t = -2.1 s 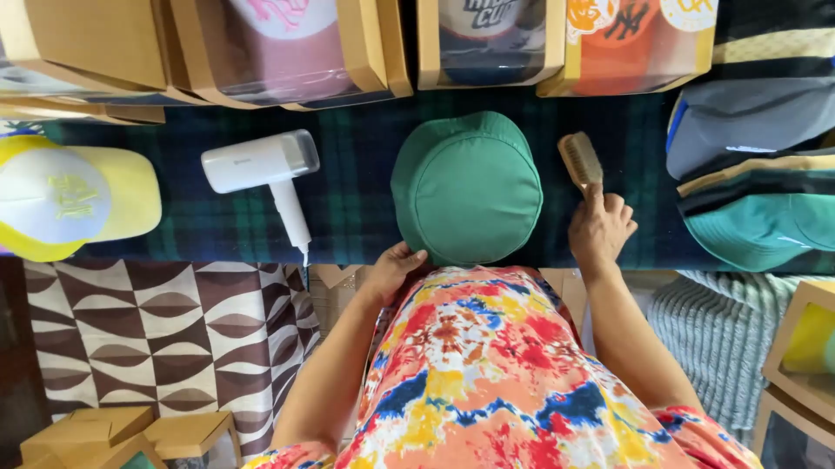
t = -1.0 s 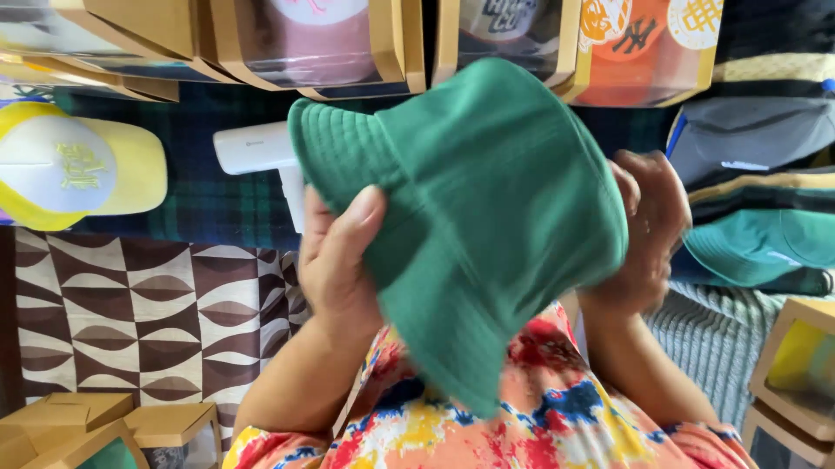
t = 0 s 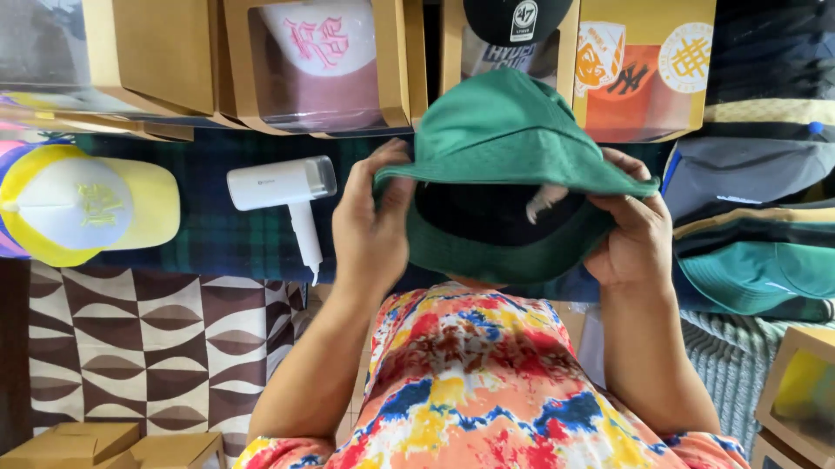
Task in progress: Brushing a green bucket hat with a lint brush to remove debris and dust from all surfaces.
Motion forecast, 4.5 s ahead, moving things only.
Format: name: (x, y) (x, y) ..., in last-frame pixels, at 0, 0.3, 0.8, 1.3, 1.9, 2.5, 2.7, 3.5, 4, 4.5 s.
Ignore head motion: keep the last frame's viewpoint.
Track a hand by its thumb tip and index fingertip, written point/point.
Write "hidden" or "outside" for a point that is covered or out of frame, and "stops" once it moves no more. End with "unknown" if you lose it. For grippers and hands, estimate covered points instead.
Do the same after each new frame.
green bucket hat with black lining: (506, 176) (490, 214) (488, 235) (502, 167) (532, 209) (500, 202) (511, 220) (477, 215) (528, 188) (511, 211)
left hand: (406, 176)/(404, 157) (429, 129)/(438, 126) (469, 176)/(493, 185) (407, 181)/(421, 191) (427, 182)/(452, 171) (404, 180)/(411, 191) (438, 178)/(437, 184) (598, 311)/(613, 282) (422, 221)/(373, 177) (396, 230)/(380, 201)
right hand: (587, 191)/(599, 155) (572, 195)/(574, 207) (571, 161)/(557, 152) (611, 150)/(572, 129) (611, 147)/(572, 124) (589, 166)/(562, 151) (607, 177)/(581, 162) (585, 164)/(561, 153) (574, 174)/(553, 166) (609, 177)/(581, 169)

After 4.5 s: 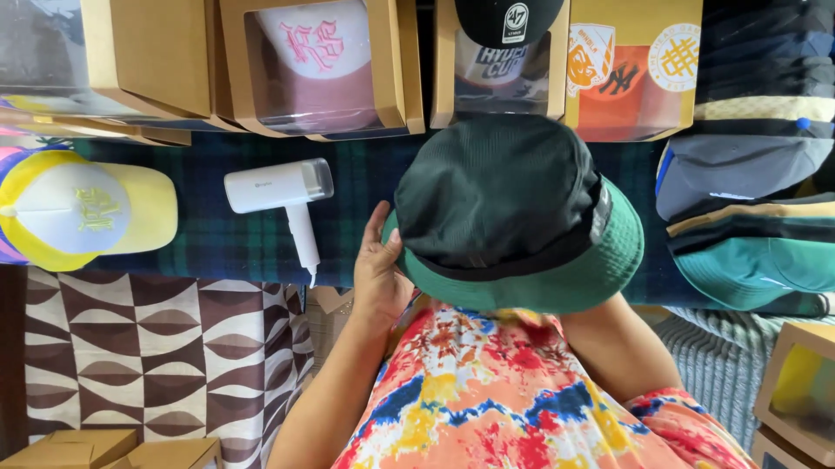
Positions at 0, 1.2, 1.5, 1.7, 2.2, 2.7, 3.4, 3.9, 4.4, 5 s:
green bucket hat with black lining: (511, 212) (477, 227) (479, 223) (478, 223) (479, 233) (480, 232) (479, 223) stops
wooden lint brush: (576, 215) (576, 215) (576, 215) (576, 215) (576, 215) (576, 215) (577, 210) (567, 220) (467, 161) (402, 253)
left hand: (398, 232)/(381, 204) (397, 238)/(412, 241) (406, 235)/(418, 244) (406, 231)/(418, 241) (445, 164)/(431, 179) (402, 208)/(414, 227) (397, 232)/(411, 246) (429, 274)/(435, 264) (432, 282)/(439, 273) (433, 286)/(438, 277)
right hand: (608, 177)/(580, 169) (550, 175)/(537, 191) (517, 230)/(522, 240) (533, 210)/(524, 216) (492, 167)/(500, 172) (527, 197)/(526, 208) (569, 229)/(595, 218) (602, 253)/(599, 225) (520, 185)/(508, 154) (495, 260)/(464, 243)

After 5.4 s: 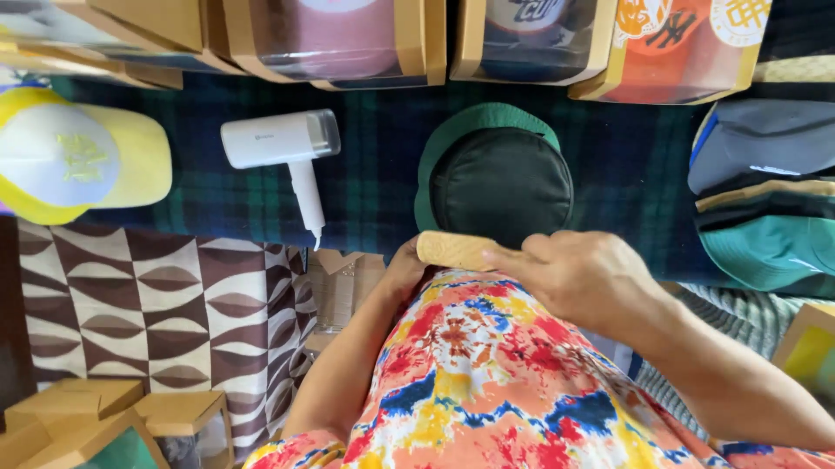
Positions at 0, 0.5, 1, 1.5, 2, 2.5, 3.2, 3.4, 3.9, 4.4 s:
green bucket hat with black lining: (496, 180) (494, 190) (493, 181) (489, 185) (491, 186) (492, 184) (517, 166) (521, 160) stops
wooden lint brush: (472, 254) (549, 124) (587, 113) (538, 174) (542, 228) (640, 196) (598, 146) (584, 146) (595, 158) (575, 165)
left hand: (442, 247)/(447, 242) (439, 246)/(448, 239) (446, 246)/(449, 239) (447, 243)/(451, 239) (445, 242)/(449, 236) (444, 246)/(450, 237) (507, 235)/(505, 230) (563, 222)/(570, 208) stops
right hand: (534, 247)/(499, 234) (560, 167)/(553, 139) (591, 141)/(586, 126) (566, 217)/(551, 196) (564, 250)/(560, 252) (621, 235)/(629, 240) (594, 188)/(598, 188) (583, 187)/(576, 195) (588, 199)/(577, 210) (582, 203)/(567, 215)

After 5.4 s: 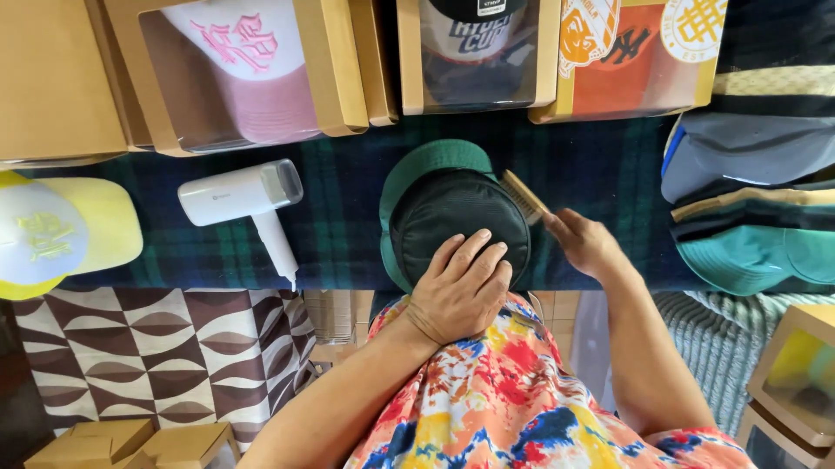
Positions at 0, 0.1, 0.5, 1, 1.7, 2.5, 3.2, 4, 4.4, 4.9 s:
green bucket hat with black lining: (455, 219) (457, 221) (458, 220) (439, 219) (462, 232) (468, 253) stops
wooden lint brush: (530, 202) (547, 187) (522, 182) (507, 157) (391, 185) (429, 202) (486, 178) (410, 235) (396, 258) (388, 247)
left hand: (513, 287)/(511, 265) (512, 288)/(511, 265) (511, 286)/(522, 253) (521, 231)/(512, 171) (387, 211)/(389, 196) (402, 223)/(404, 202) (448, 185)/(470, 169) (409, 274)/(395, 244) (402, 287)/(383, 259) (397, 284)/(378, 257)
right hand: (550, 212)/(548, 229) (561, 213)/(554, 228) (545, 205)/(537, 221) (499, 247)/(513, 216) (540, 229)/(531, 202) (532, 284)/(535, 259) (494, 288)/(497, 273) (496, 285)/(500, 250) stops

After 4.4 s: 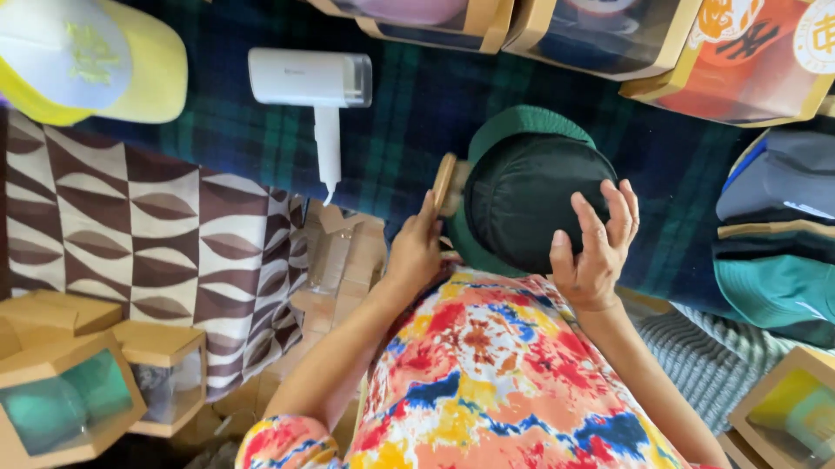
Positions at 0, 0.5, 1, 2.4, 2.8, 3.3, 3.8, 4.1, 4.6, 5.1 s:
wooden lint brush: (445, 191) (440, 177) (463, 159) (542, 122) (483, 122) (471, 185) (437, 217) (436, 190) (422, 158) (542, 118)
left hand: (440, 223)/(432, 189) (437, 219)/(428, 185) (445, 190)/(447, 155) (528, 110)/(544, 114) (458, 132)/(471, 105) (450, 223)/(442, 187) (432, 246)/(424, 214) (432, 221)/(427, 188) (453, 200)/(445, 190) (540, 240)/(537, 209)
right hand: (557, 231)/(574, 194) (558, 230)/(574, 194) (556, 231)/(572, 196) (554, 233)/(570, 197) (554, 234)/(570, 198) (553, 232)/(570, 196) (557, 231)/(573, 194) (557, 229)/(573, 193) (497, 257)/(510, 221) (575, 136)/(568, 131)

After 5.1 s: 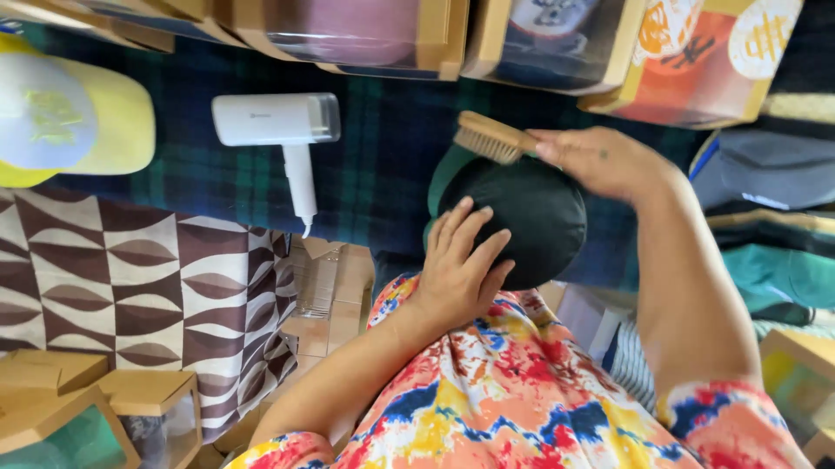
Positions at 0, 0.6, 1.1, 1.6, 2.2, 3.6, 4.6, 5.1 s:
green bucket hat with black lining: (509, 216) (523, 211) (527, 217) (518, 211) (518, 206) (498, 184) (507, 182) (508, 183)
wooden lint brush: (502, 139) (583, 175) (577, 214) (582, 218) (603, 179) (604, 174) (518, 261) (568, 243)
left hand: (512, 260)/(505, 230) (521, 257)/(527, 226) (520, 254)/(528, 225) (501, 244)/(493, 206) (438, 187)/(440, 177) (445, 245)/(445, 241) (447, 244)/(451, 238) (449, 242)/(453, 235)
right hand: (535, 155)/(529, 149) (601, 213)/(593, 201) (589, 242)/(569, 247) (582, 246)/(570, 256) (600, 202)/(574, 197) (609, 206)/(583, 218) (508, 283)/(488, 286) (548, 270)/(527, 266)

